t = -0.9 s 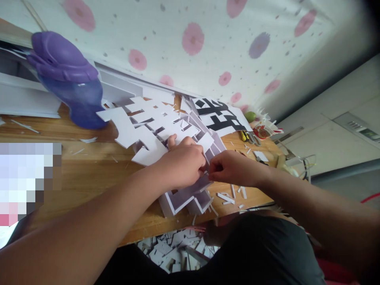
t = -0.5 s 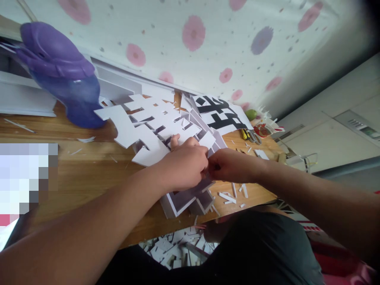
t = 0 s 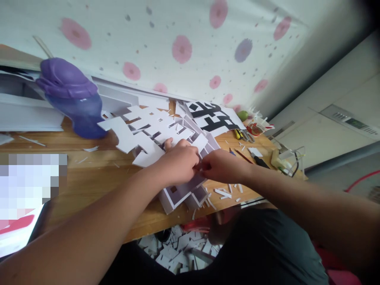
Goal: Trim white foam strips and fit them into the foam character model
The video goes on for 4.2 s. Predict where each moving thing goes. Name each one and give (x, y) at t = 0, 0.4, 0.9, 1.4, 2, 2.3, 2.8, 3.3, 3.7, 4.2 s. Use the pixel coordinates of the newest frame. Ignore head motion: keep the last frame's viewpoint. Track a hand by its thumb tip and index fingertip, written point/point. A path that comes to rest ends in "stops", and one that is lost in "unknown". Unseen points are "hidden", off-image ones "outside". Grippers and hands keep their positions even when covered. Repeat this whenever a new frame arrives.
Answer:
small white foam strip: hidden (208, 151) (267, 200) (239, 261) (259, 284) (248, 280) (254, 267) (249, 262) (257, 281) (265, 284)
black utility knife: (261, 162) (261, 162) (261, 162) (261, 162) (261, 162) (261, 162) (265, 175) (273, 201) (289, 251) outside
left hand: (193, 169)/(194, 176) (197, 171)/(197, 177) (266, 219)/(247, 218) (247, 277)/(234, 277) outside/(251, 281) outside outside/(250, 277) (258, 274)/(252, 282) (257, 284)/outside outside
right hand: (207, 172)/(209, 176) (218, 155)/(222, 159) (280, 191)/(271, 192) (250, 170)/(243, 161) (241, 173)/(234, 163) (252, 167)/(247, 159) (257, 160)/(259, 158) unknown

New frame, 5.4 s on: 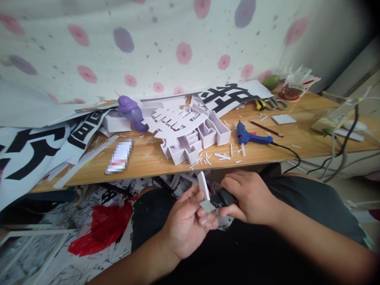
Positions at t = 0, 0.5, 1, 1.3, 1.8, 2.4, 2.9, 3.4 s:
small white foam strip: (204, 187) (200, 190) (206, 193) (205, 196) (205, 202) (213, 215) (207, 210) (209, 212)
black utility knife: (224, 198) (221, 202) (226, 202) (226, 202) (225, 200) (231, 185) (223, 203) (226, 199)
left hand: (206, 192)/(204, 199) (204, 198)/(200, 208) (211, 203)/(206, 210) (209, 204)/(208, 213) (207, 207)/(211, 217) (213, 220)/(215, 237) (207, 212)/(209, 229) (210, 218)/(213, 236)
right hand: (220, 215)/(226, 193) (221, 215)/(224, 196) (221, 220)/(226, 198) (220, 219)/(224, 196) (218, 216)/(223, 195) (218, 189)/(223, 183) (220, 217)/(223, 199) (220, 210)/(223, 194)

